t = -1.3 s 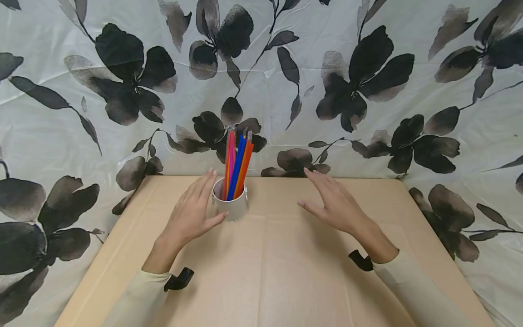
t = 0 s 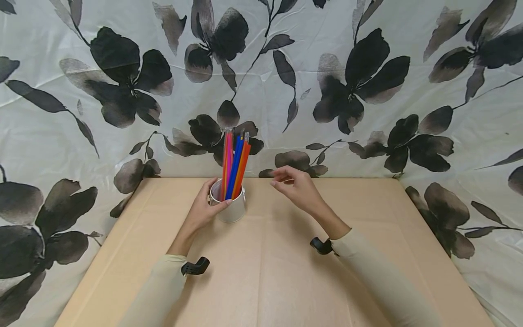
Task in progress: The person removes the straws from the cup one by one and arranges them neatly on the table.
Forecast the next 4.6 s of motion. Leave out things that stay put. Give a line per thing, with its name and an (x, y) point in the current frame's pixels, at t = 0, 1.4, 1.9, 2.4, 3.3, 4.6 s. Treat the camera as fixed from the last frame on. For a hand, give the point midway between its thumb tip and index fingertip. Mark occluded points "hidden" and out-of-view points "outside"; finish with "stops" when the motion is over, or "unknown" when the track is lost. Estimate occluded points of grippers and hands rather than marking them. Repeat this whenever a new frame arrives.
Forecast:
red straw: (241, 172) (241, 172) (241, 173) (240, 169) (248, 153) (263, 170)
right hand: (270, 179) (241, 173) (238, 177) (237, 173) (245, 147) (263, 157)

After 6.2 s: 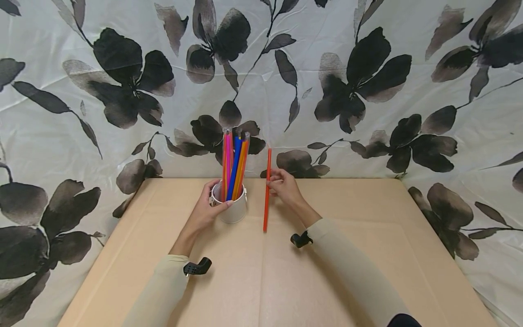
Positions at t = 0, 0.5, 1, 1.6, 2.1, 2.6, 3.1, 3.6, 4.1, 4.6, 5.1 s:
red straw: (267, 190) (266, 195) (264, 203) (264, 210) (264, 213) stops
right hand: (266, 177) (265, 182) (264, 189) (264, 196) (264, 198) (264, 199) (266, 196) (260, 185) (247, 180) (238, 178) (234, 180)

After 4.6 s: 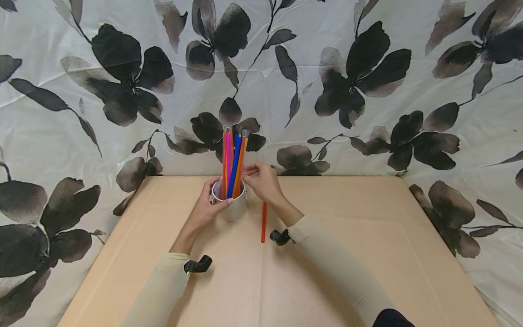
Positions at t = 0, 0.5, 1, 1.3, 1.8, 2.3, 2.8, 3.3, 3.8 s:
orange straw: hidden hidden hidden (230, 167) (230, 167) (229, 169) (232, 166) (236, 163) (241, 157)
right hand: (241, 173) (236, 175) (235, 172) (232, 173) (227, 174) (226, 176) (228, 171) (233, 162) (238, 154)

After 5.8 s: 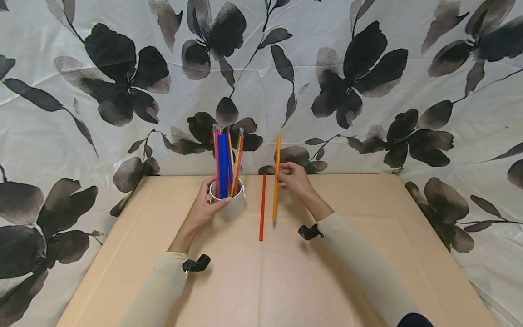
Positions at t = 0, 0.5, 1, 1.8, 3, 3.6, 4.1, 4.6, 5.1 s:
orange straw: (277, 179) (277, 190) (277, 197) (276, 209) stops
right hand: (275, 171) (275, 182) (276, 189) (276, 200) (280, 189) (268, 177) (251, 173) (234, 175) (224, 176)

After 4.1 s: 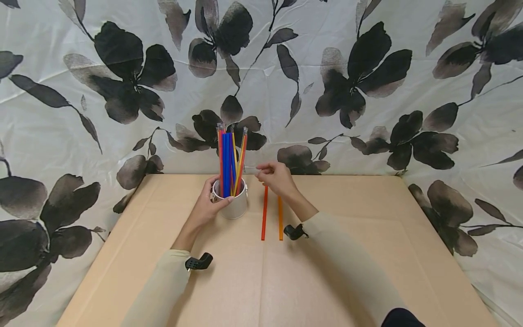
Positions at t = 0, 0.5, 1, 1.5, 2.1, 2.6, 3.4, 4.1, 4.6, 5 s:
blue straw: hidden hidden (227, 167) (227, 167) (225, 166) (228, 157) (240, 151) (254, 142) (270, 153) (282, 169)
right hand: (255, 172) (238, 173) (228, 174) (223, 176) (221, 174) (225, 162) (237, 151) (252, 140) (269, 148) (282, 161)

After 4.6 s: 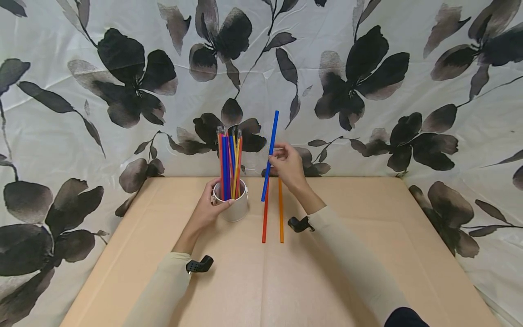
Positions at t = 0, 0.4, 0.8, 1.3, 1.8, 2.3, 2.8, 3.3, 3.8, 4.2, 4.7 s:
blue straw: (270, 156) (282, 171) (291, 184) (296, 198) (296, 203) (297, 209) (294, 213) (293, 214) (291, 210) stops
right hand: (269, 151) (282, 164) (291, 176) (295, 190) (296, 195) (296, 201) (293, 204) (292, 204) (292, 200) (292, 199) (286, 185)

